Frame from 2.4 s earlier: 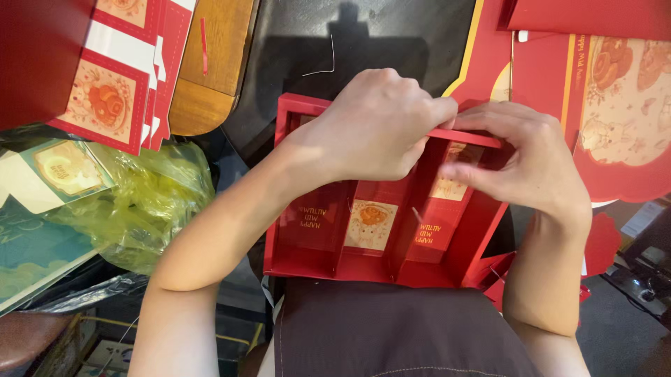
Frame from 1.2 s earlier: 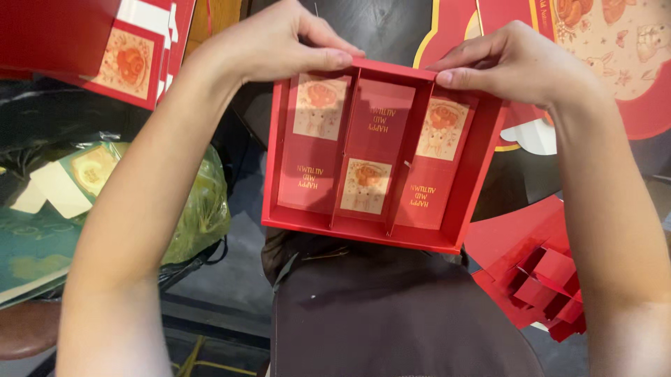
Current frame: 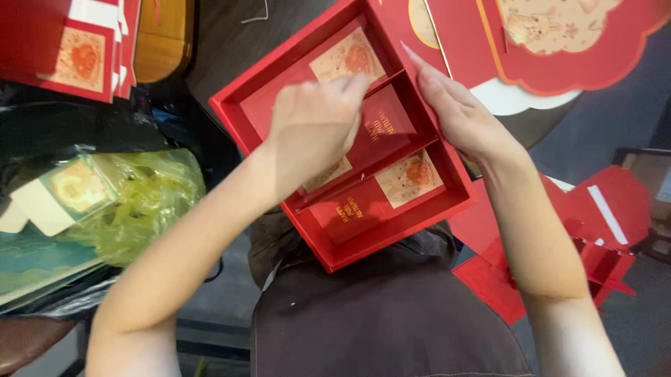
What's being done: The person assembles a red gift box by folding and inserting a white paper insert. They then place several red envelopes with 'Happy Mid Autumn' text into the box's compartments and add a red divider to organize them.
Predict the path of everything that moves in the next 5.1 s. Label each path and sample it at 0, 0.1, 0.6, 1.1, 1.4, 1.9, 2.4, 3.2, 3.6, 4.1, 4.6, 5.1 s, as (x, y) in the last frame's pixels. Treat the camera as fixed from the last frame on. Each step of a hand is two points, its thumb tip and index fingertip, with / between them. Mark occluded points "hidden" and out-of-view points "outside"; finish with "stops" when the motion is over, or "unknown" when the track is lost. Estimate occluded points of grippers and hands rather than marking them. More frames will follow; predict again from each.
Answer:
red gift box tray: (344, 134) (340, 140) (353, 133) (355, 136) (355, 140) (358, 145) (353, 141) (345, 131) (347, 126) (344, 124) (348, 101) (339, 117)
left hand: (355, 107)/(357, 93) (377, 93)/(374, 88) (400, 71)/(403, 68) (395, 79)/(401, 69) (400, 79)/(396, 73) (400, 83)/(403, 77) (390, 80)/(395, 74) (384, 79)/(389, 69) (386, 75)/(365, 81) (400, 140)/(400, 139) (414, 129)/(400, 120) (297, 192)/(252, 155)
right hand: (420, 79)/(399, 52) (425, 84)/(398, 61) (437, 91)/(412, 60) (439, 94)/(415, 64) (437, 94)/(411, 65) (437, 95)/(412, 67) (437, 90)/(414, 68) (428, 93)/(404, 68) (426, 82)/(404, 69) (429, 77)/(409, 67) (431, 67)/(408, 48) (356, 167)/(352, 131)

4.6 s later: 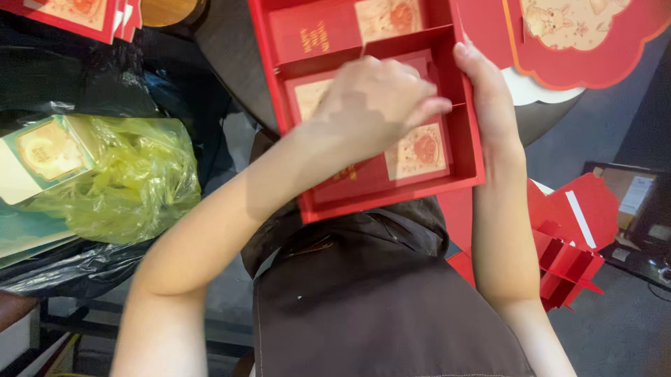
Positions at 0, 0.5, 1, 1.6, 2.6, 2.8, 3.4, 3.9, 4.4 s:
red gift box tray: (369, 84) (366, 94) (368, 89) (383, 85) (388, 94) (392, 89) (382, 95) (373, 112) (373, 112)
left hand: (441, 112)/(426, 103) (313, 172)/(269, 129) (302, 160)/(284, 107) (298, 112)/(263, 64) (317, 73)/(290, 22) (308, 62)/(285, 9) (308, 41)/outside (230, 63)/(215, 23) (86, 61)/(32, 12)
right hand: (460, 52)/(436, 33) (378, 148)/(379, 109) (314, 141)/(310, 133) (336, 76)/(326, 52) (469, 90)/(483, 50) (466, 98)/(488, 51) (463, 109)/(472, 72) (486, 125)/(517, 84) (492, 119)/(514, 85)

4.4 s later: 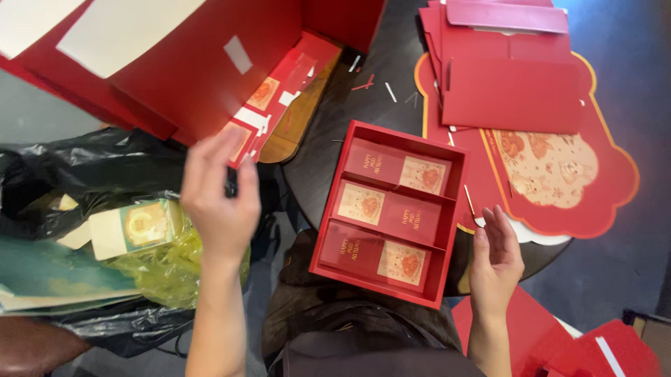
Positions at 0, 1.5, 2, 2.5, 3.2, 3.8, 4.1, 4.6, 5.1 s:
red slotted cardboard divider: hidden hidden (272, 113) (279, 107) (288, 104) (347, 135) (367, 131) (470, 187) (459, 239)
stack of flat red printed carton blanks: (257, 115) (225, 89) (225, 99) (227, 102) (236, 104) (253, 109) stops
left hand: (245, 157)/(237, 136) (199, 129)/(206, 108) (202, 139)/(210, 114) (207, 142)/(217, 116) (222, 142)/(225, 126) (289, 145)/(329, 144) (338, 180)/(338, 146) (417, 249)/(411, 170) (378, 251)/(415, 223)
right hand: (481, 230)/(497, 209) (382, 200)/(372, 180) (264, 170)/(242, 122) (276, 157)/(258, 136) (288, 160)/(270, 150) (362, 226)/(353, 217) (408, 228)/(439, 195) (420, 232)/(412, 227) (461, 287)/(504, 243)

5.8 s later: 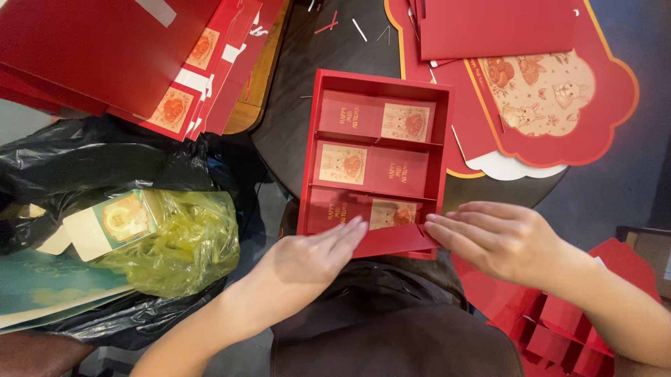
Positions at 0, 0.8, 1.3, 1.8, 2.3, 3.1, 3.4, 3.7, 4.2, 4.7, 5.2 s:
red slotted cardboard divider: (393, 239) (314, 133) (383, 128) (377, 159) (375, 161) (377, 160) (377, 164) stops
left hand: (331, 257)/(356, 220) (229, 233)/(229, 216) (292, 156)/(298, 144) (324, 164)/(328, 150) (331, 164)/(325, 158) (329, 159)/(322, 158) (335, 165)/(326, 163) (325, 162)/(320, 165) (386, 174)/(389, 155) (383, 174)/(388, 171) (381, 174)/(380, 175)
right hand: (453, 239)/(432, 219) (432, 115)/(425, 90) (455, 186)/(497, 140) (436, 167)/(430, 157) (430, 167)/(429, 160) (428, 166)/(431, 162) (433, 168)/(435, 164) (432, 170)/(433, 165) (431, 172)/(432, 167) (432, 177)/(429, 160) (454, 184)/(451, 150)

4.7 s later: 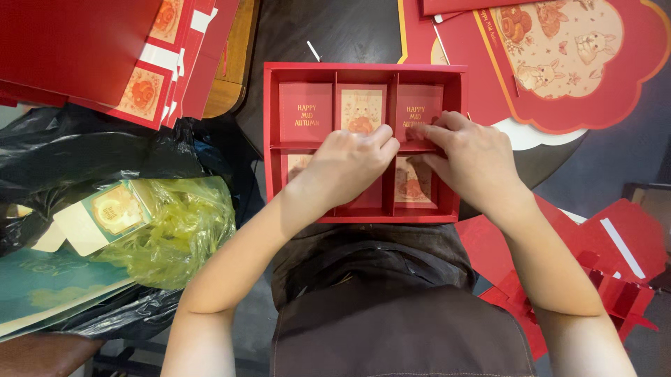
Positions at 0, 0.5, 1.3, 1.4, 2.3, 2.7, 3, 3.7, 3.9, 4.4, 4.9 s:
left hand: (371, 155)/(376, 153) (369, 156)/(368, 156) (280, 155)/(278, 145) (278, 157)/(276, 147) (317, 155)/(311, 153) (266, 186)/(246, 129) (292, 198)/(267, 149) (381, 175)/(389, 147) (423, 141)/(424, 134) (452, 148)/(456, 111) (275, 160)/(266, 129)
right hand: (425, 156)/(421, 137) (448, 164)/(445, 126) (457, 153)/(458, 150) (459, 152)/(461, 151) (423, 150)/(420, 141) (397, 170)/(386, 146) (316, 160)/(307, 149) (466, 137)/(470, 115) (475, 155)/(483, 123) (493, 149)/(489, 125) (473, 149)/(477, 117)

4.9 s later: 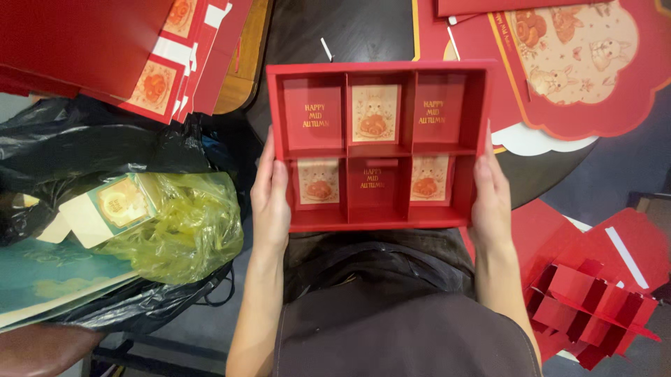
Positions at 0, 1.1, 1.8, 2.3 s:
red gift box tray: (377, 147) (371, 182) outside hidden
red slotted cardboard divider: (375, 153) (371, 192) outside hidden
left hand: (282, 162)/(274, 132) (267, 197)/(262, 169) outside unknown
right hand: (479, 158)/(482, 126) (478, 151)/(477, 108) (232, 15)/outside outside

